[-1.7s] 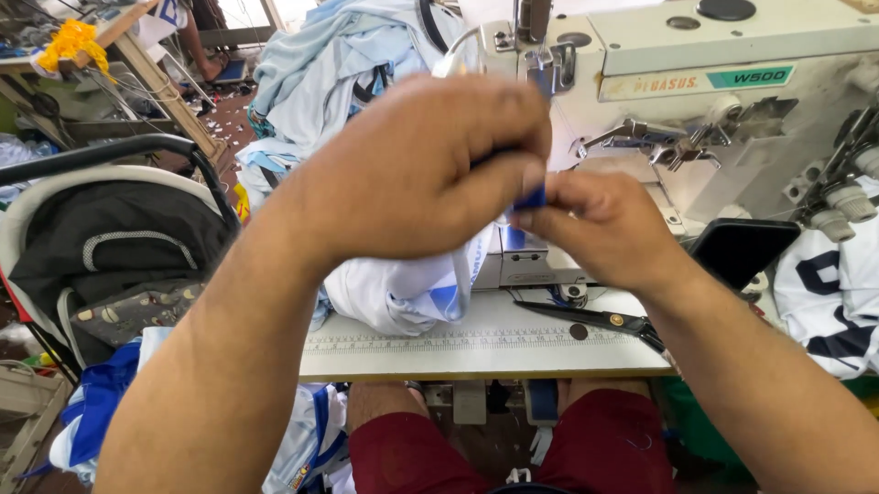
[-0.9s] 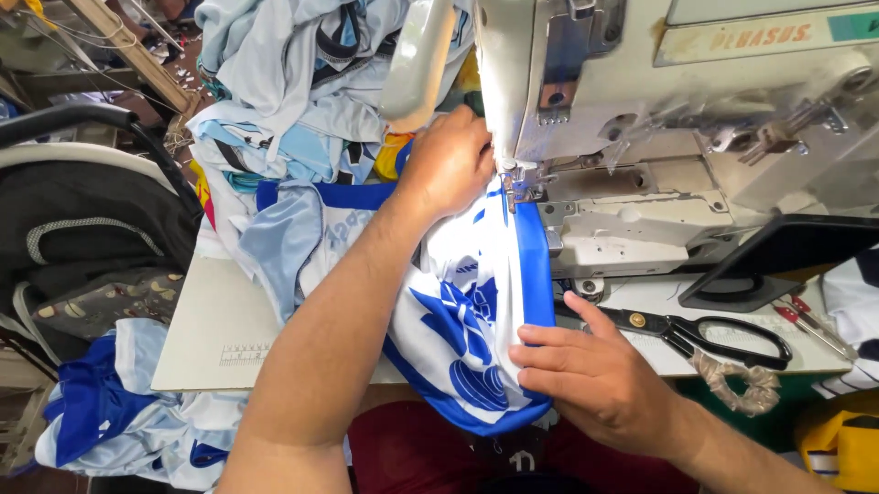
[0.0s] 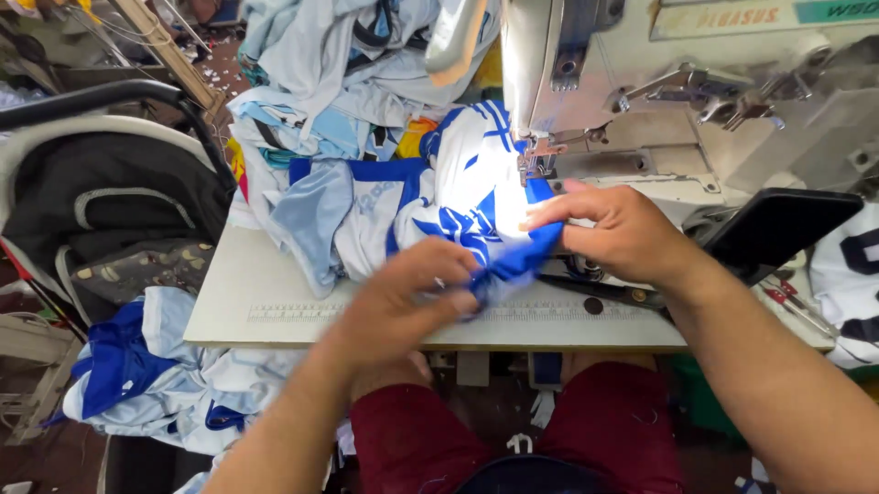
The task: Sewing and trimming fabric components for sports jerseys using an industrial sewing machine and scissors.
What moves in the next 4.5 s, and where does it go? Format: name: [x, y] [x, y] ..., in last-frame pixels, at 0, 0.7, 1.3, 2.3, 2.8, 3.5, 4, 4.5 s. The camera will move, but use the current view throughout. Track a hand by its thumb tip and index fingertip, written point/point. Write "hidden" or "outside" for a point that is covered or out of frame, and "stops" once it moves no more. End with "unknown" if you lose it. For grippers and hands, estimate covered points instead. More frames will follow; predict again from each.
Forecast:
white jersey with blue print and blue hem: [419, 220] [420, 244] [418, 258] [466, 256] [461, 234] [426, 269] [439, 261] [430, 214]
left hand: [474, 303]/[472, 288] [555, 88]/[539, 80] [543, 134]/[527, 127] [514, 142]/[503, 141] [507, 93]/[508, 67] [545, 171]/[568, 101] [556, 126]/[532, 130] [518, 314]/[519, 314]
right hand: [544, 231]/[529, 230] [533, 189]/[524, 191] [538, 167]/[533, 160] [541, 343]/[526, 336] [542, 270]/[524, 259] [536, 200]/[536, 207] [535, 196]/[532, 193] [543, 324]/[524, 320]

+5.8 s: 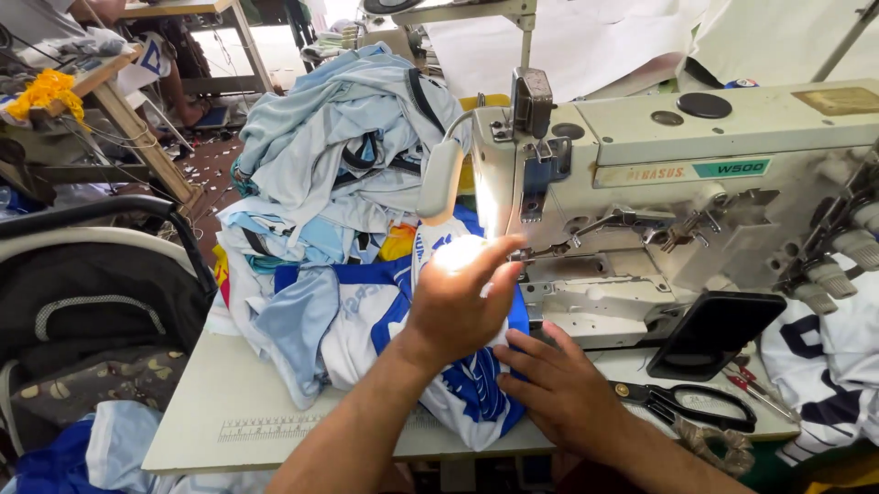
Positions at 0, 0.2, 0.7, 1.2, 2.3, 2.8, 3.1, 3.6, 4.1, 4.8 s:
white jersey with blue print and blue hem: [385, 322] [386, 327] [418, 321] [409, 331] [387, 320] [399, 320] [396, 316] [394, 317] [405, 317] [418, 323]
large black scissors with wrapped handle: [639, 394] [639, 394] [639, 394] [639, 394] [630, 390] [628, 461] [617, 441] [587, 421] [648, 426] [634, 450]
left hand: [515, 266]/[522, 244] [516, 257]/[524, 257] [493, 379]/[497, 380] [503, 433]/[506, 436] [479, 332]/[475, 324] [473, 331]/[477, 345] [484, 335]/[476, 337] [477, 339]/[479, 345] [515, 412]/[501, 393] [515, 372]/[511, 363]
right hand: [521, 392]/[502, 383] [520, 394]/[500, 385] [524, 426]/[506, 421] [532, 433]/[520, 420] [710, 443]/[676, 408] [718, 486]/[672, 461] [701, 480]/[658, 442] [658, 465]/[622, 417] outside/[699, 439] outside/[681, 465]

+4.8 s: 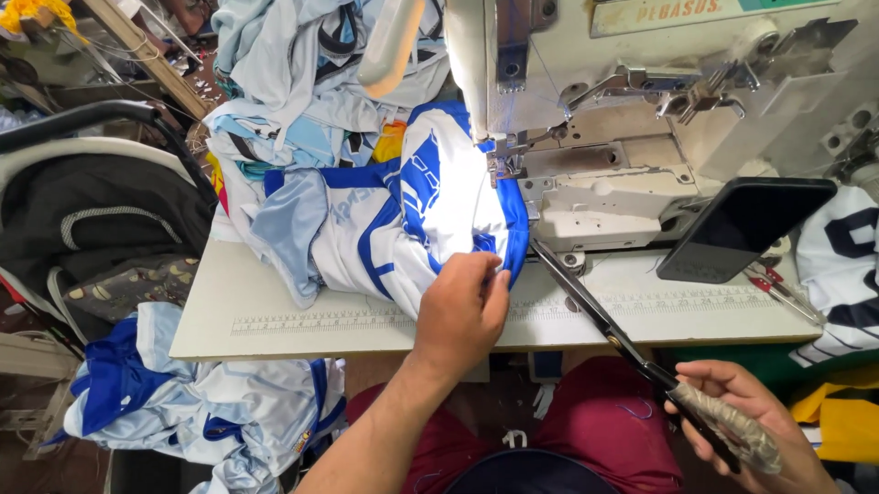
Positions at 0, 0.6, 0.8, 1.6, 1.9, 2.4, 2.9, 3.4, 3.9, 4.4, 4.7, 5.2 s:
white jersey with blue print and blue hem: [398, 226] [395, 223] [393, 224] [393, 222] [392, 223] [390, 223] [390, 229] [336, 227] [373, 218] [438, 250] [443, 244] [434, 231]
large black scissors with wrapped handle: [630, 354] [635, 365] [627, 356] [617, 345] [619, 343] [654, 341] [613, 296] [610, 285] stops
left hand: [502, 277]/[499, 268] [513, 268]/[513, 275] [510, 272]/[508, 277] [507, 271]/[509, 276] [505, 271]/[507, 274] [507, 285]/[497, 301] [486, 305]/[494, 300] [498, 176]/[490, 182] [495, 269]/[491, 291] [481, 142]/[480, 121] [484, 120]/[486, 106] [489, 135]/[494, 126]
right hand: [710, 401]/[681, 369] [725, 409]/[690, 379] [718, 398]/[680, 374] [702, 375]/[666, 353] [711, 379]/[671, 351] [744, 404]/[723, 357] [689, 347]/[654, 326] [514, 190]/[521, 177] [515, 210]/[500, 207] [513, 331]/[499, 324] [512, 298]/[498, 295] [510, 270]/[497, 267]

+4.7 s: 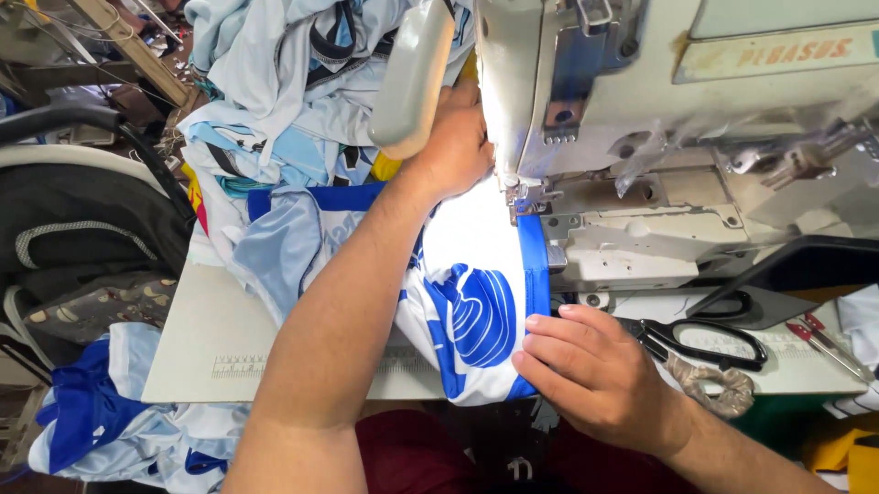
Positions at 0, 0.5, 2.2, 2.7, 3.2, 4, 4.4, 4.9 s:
white jersey with blue print and blue hem: [450, 288] [440, 273] [365, 246] [368, 255] [377, 248] [396, 197] [373, 226] [365, 268]
large black scissors with wrapped handle: [652, 336] [652, 336] [652, 336] [652, 336] [652, 336] [652, 336] [632, 328] [621, 395]
left hand: [495, 140]/[498, 123] [501, 158]/[507, 147] [484, 184]/[484, 182] [482, 188]/[482, 184] [481, 193]/[478, 192] [411, 107]/[405, 108] [416, 264]/[413, 256] [383, 220]/[387, 227]
right hand: [535, 370]/[518, 363] [532, 335]/[517, 329] unknown

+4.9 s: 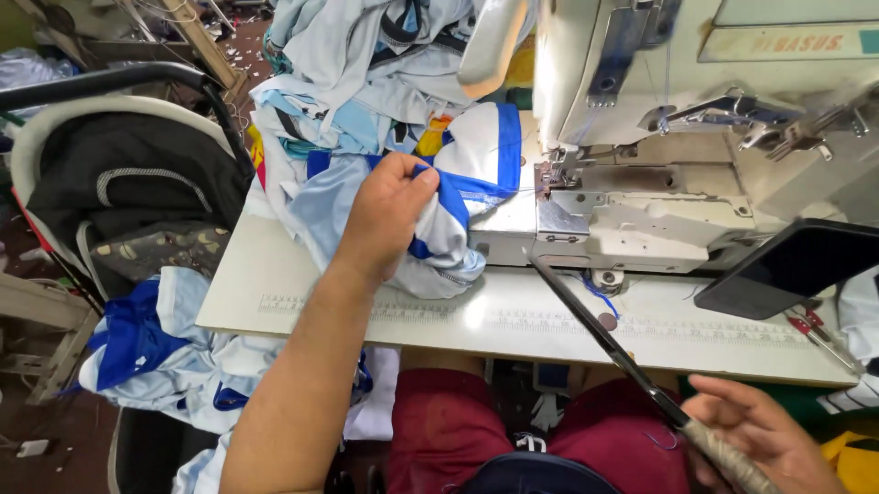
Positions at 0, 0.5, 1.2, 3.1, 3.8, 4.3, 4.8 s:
white jersey with blue print and blue hem: [412, 220] [416, 218] [414, 216] [349, 268] hidden hidden hidden
large black scissors with wrapped handle: [629, 366] [581, 328] [579, 329] [645, 319] stops
pale blue and white jersey with blue collar: hidden hidden hidden hidden [207, 468] [33, 470] [375, 245]
left hand: [433, 178]/[435, 185] [427, 171]/[429, 176] [426, 174]/[431, 179] [42, 272]/[57, 295] [197, 454]/[181, 455] outside [327, 150]/[318, 152]
right hand: [729, 434]/[693, 378] [646, 378]/[620, 327] [639, 395]/[629, 338] unknown

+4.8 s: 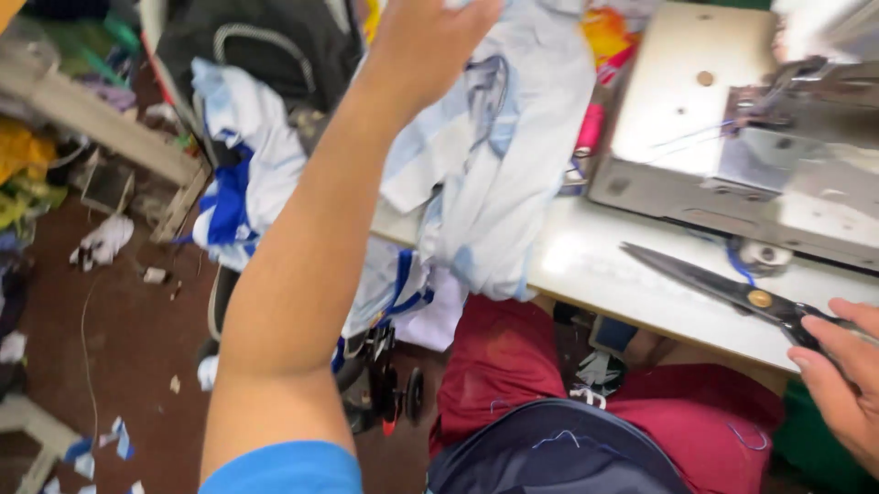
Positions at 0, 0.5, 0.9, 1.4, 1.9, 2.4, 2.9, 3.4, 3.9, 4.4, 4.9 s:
pale blue and white jersey with blue collar: [488, 158] [485, 149] [488, 138] [504, 174] [502, 178] [512, 176] [507, 182] [541, 172] [580, 161] [581, 159] [545, 153]
left hand: [460, 27]/[449, 29] [418, 156]/[422, 138] [500, 207]/[509, 206] [547, 293]/[552, 287] [565, 299]/[560, 260] [548, 288]/[576, 291] [533, 310]/[563, 310] [697, 72]/[691, 75] [750, 69]/[744, 54] [779, 60]/[764, 60] [734, 211]/[734, 190]
right hand: [795, 359]/[802, 324] [632, 370]/[618, 337] [569, 242]/[562, 213] [660, 249]/[656, 236] [618, 313]/[627, 280] [644, 297]/[642, 302] [634, 311]/[628, 299] [684, 205]/[685, 179] [772, 202]/[742, 186] [779, 196]/[752, 179] [780, 211]/[777, 172]

